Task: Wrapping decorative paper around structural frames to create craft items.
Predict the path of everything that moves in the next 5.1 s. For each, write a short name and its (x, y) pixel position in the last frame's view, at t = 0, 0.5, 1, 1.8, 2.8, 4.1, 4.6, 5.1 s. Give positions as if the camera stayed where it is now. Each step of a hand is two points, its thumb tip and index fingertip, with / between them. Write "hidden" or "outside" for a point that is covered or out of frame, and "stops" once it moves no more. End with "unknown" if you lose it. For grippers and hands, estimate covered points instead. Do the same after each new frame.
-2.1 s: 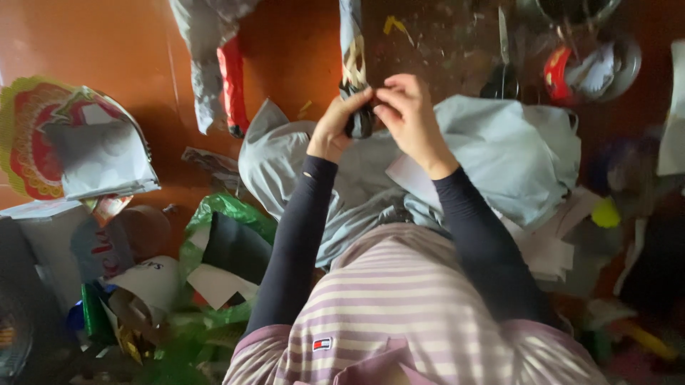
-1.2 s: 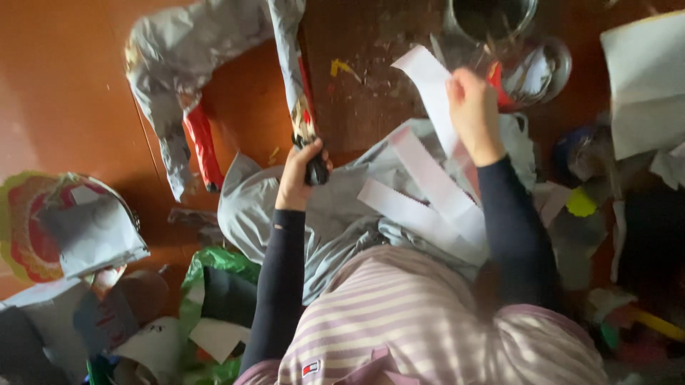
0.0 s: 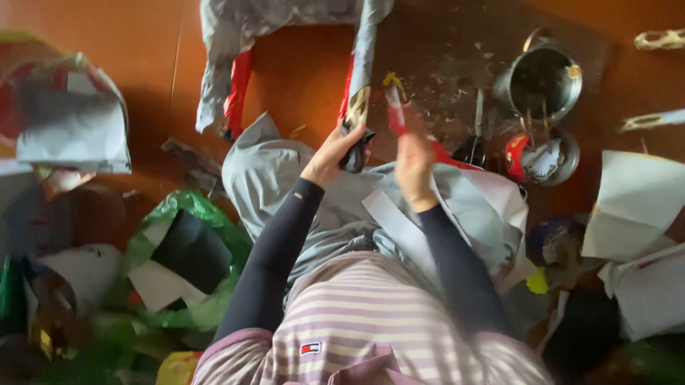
paper-covered bamboo horse frame: (294, 9) (295, 48) (245, 66) (253, 50) (278, 25) (288, 26) (284, 32) (284, 36)
red paper strip with white back: (444, 158) (421, 162) (421, 150) (443, 155) (445, 139) (339, 138) stops
left hand: (364, 126)/(364, 122) (335, 113)/(367, 127) (349, 144)/(354, 144) (351, 152)/(357, 136) (356, 131)/(385, 141) (358, 151)/(366, 144) (367, 155)/(374, 148) (359, 156)/(370, 152)
right hand: (408, 133)/(403, 121) (364, 166)/(352, 148) (394, 178)/(381, 192) (401, 160)/(409, 150) (365, 136)/(404, 114) (375, 130)/(390, 116) (376, 141)/(396, 127) (369, 140)/(366, 135)

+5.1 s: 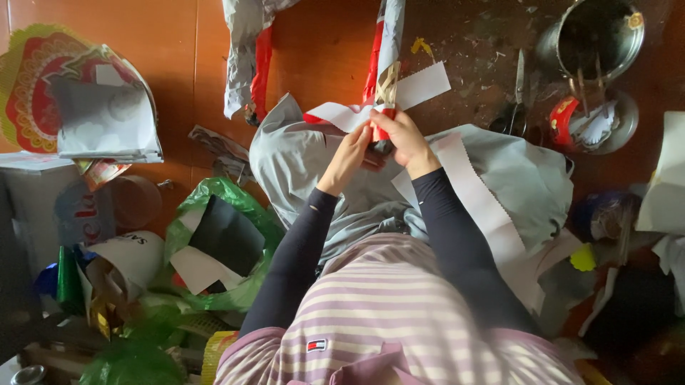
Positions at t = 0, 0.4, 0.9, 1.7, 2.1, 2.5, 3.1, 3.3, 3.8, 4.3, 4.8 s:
paper-covered bamboo horse frame: (270, 6) (267, 4) outside outside outside outside outside outside outside outside outside
red paper strip with white back: (340, 115) (344, 110) (383, 96) (423, 87) (420, 82) (325, 66) (410, 77) (399, 79) (416, 72) (354, 83) outside
left hand: (366, 128)/(378, 123) (358, 118)/(314, 85) (438, 83)/(471, 35) (376, 112)/(366, 90) (379, 115)/(354, 77) (298, 32)/outside (365, 86)/(335, 56) (372, 96)/(360, 77) (368, 98)/(355, 72) (381, 106)/(339, 54) (413, 46)/outside
right hand: (375, 110)/(372, 105) (375, 111)/(374, 114) (375, 128)/(388, 103) (412, 111)/(405, 109) (367, 70)/(352, 76) (367, 77)/(359, 82) (385, 84)/(384, 79) (385, 86)/(382, 81) (361, 80)/(365, 81) (363, 62)/(347, 70) (377, 75)/(380, 72)

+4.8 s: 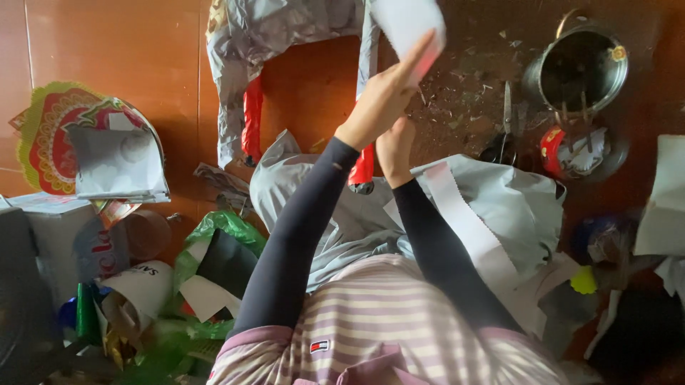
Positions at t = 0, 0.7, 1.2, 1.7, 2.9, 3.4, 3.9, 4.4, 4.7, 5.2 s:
paper-covered bamboo horse frame: (298, 19) (300, 15) (297, 18) (287, 30) (284, 23) (273, 36) (270, 56) (271, 56) (267, 58) (259, 59)
red paper strip with white back: (401, 48) (377, 99) (354, 117) (394, 83) (353, 125) (348, 141) (343, 166) (345, 148) stops
wooden glue brush: (584, 112) (584, 112) (584, 112) (584, 112) (584, 112) (554, 121) (536, 127) (422, 127) (340, 161) (456, 106)
left hand: (407, 86)/(423, 34) (376, 116)/(359, 98) (379, 124)/(337, 79) (395, 88)/(381, 28) (381, 123)/(339, 68) (335, 77)/(304, 41) (343, 84)/(341, 67) (335, 82)/(341, 65) (339, 98)/(340, 69) (339, 108)/(344, 73)
right hand: (377, 111)/(380, 109) (371, 105)/(364, 116) (370, 90)/(352, 92) (369, 104)/(371, 116) (361, 72)/(352, 75) (449, 86)/(454, 79) (495, 138)/(507, 125) (438, 145)/(431, 136) (382, 148)/(378, 132) (463, 123)/(455, 115)

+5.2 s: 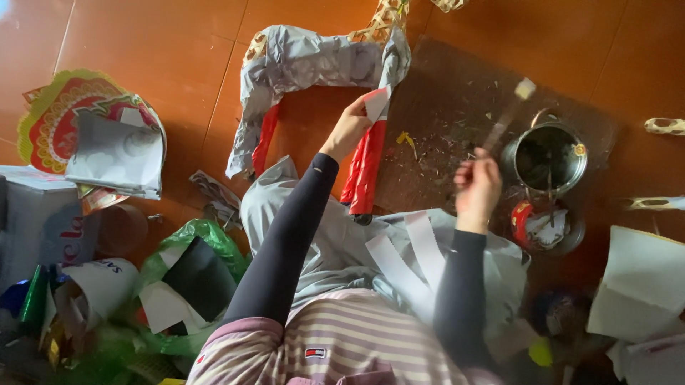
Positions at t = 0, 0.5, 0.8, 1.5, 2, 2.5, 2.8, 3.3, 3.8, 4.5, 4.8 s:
paper-covered bamboo horse frame: (321, 61) (327, 58) (321, 56) (328, 48) (344, 49) (391, 73) (407, 84) (390, 75) stops
red paper strip with white back: (369, 163) (372, 159) (372, 147) (369, 164) (380, 152) (461, 130) (529, 116) stops
black paper sheet: (200, 278) (200, 278) (200, 278) (200, 278) (200, 278) (200, 278) (200, 278) (200, 278) (200, 278) (216, 248) (215, 248)
wooden glue brush: (501, 128) (557, 186) stops
left hand: (369, 125)/(380, 95) (371, 88)/(401, 97) (359, 90)/(377, 86) (386, 117)/(374, 106) (286, 159)/(289, 149) (315, 129)/(319, 122) (385, 156)/(387, 149) (281, 149)/(284, 154) (259, 205)/(255, 205) (276, 222)/(269, 225) (268, 226)/(267, 229)
right hand: (481, 159)/(475, 151) (388, 136)/(389, 130) (393, 112)/(393, 115) (387, 104)/(385, 100) (409, 116)/(383, 115) (487, 171)/(455, 165) (566, 185)/(540, 171) (510, 183)/(505, 193) (438, 179)/(440, 184) (426, 177)/(427, 183) (429, 179)/(429, 185)

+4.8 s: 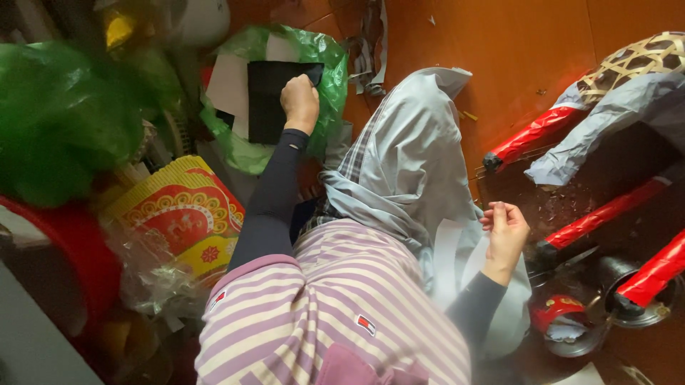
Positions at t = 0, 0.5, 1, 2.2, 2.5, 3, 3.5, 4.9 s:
paper-covered bamboo horse frame: (648, 91) (648, 91) (648, 91) (648, 91) (648, 91) outside outside (677, 113)
black paper sheet: (273, 98) (298, 107) (610, 222) outside outside outside outside outside
left hand: (312, 85)/(309, 87) (310, 82)/(303, 81) (433, 94)/(448, 91) (483, 118)/(487, 132) (498, 116)/(507, 142) (498, 140)/(507, 135) (514, 140)/(520, 114) (533, 149)/(535, 143)
right hand: (499, 201)/(492, 205) (501, 203)/(493, 205) (472, 189)/(486, 149) (563, 203)/(594, 194) (504, 185)/(504, 177) (543, 159)/(544, 164) (531, 170)/(538, 169) (550, 155)/(567, 149)

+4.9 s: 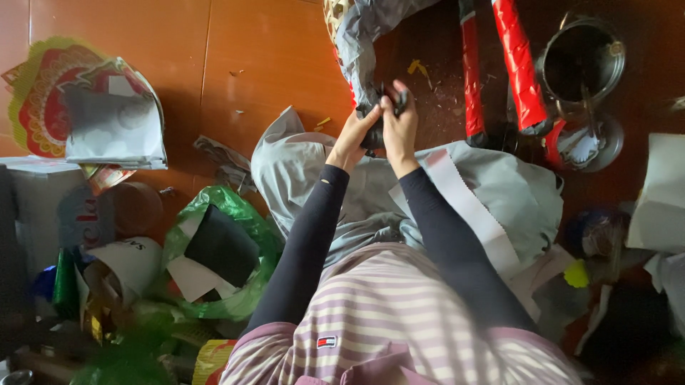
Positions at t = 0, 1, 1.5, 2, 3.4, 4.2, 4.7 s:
paper-covered bamboo horse frame: (380, 13) (366, 33) (370, 8) outside (394, 10) (390, 11) (401, 12)
red paper strip with white back: (471, 212) (471, 212) (474, 177) (643, 97) (421, 164) (401, 151) (421, 113)
black paper sheet: (377, 120) (373, 127) (370, 119) (371, 122) (367, 141) (366, 112) (378, 133)
left hand: (377, 106)/(382, 99) (379, 106)/(381, 113) (374, 103)/(375, 105) (371, 106)/(372, 111) (366, 111)/(363, 117) (350, 120)/(353, 120) (346, 113)/(354, 114)
right hand: (386, 97)/(395, 80) (386, 71)/(403, 45) (461, 163)/(468, 159) (588, 27)/(584, 32) (361, 125)/(347, 106) (397, 138)/(382, 161) (410, 110)/(412, 108)

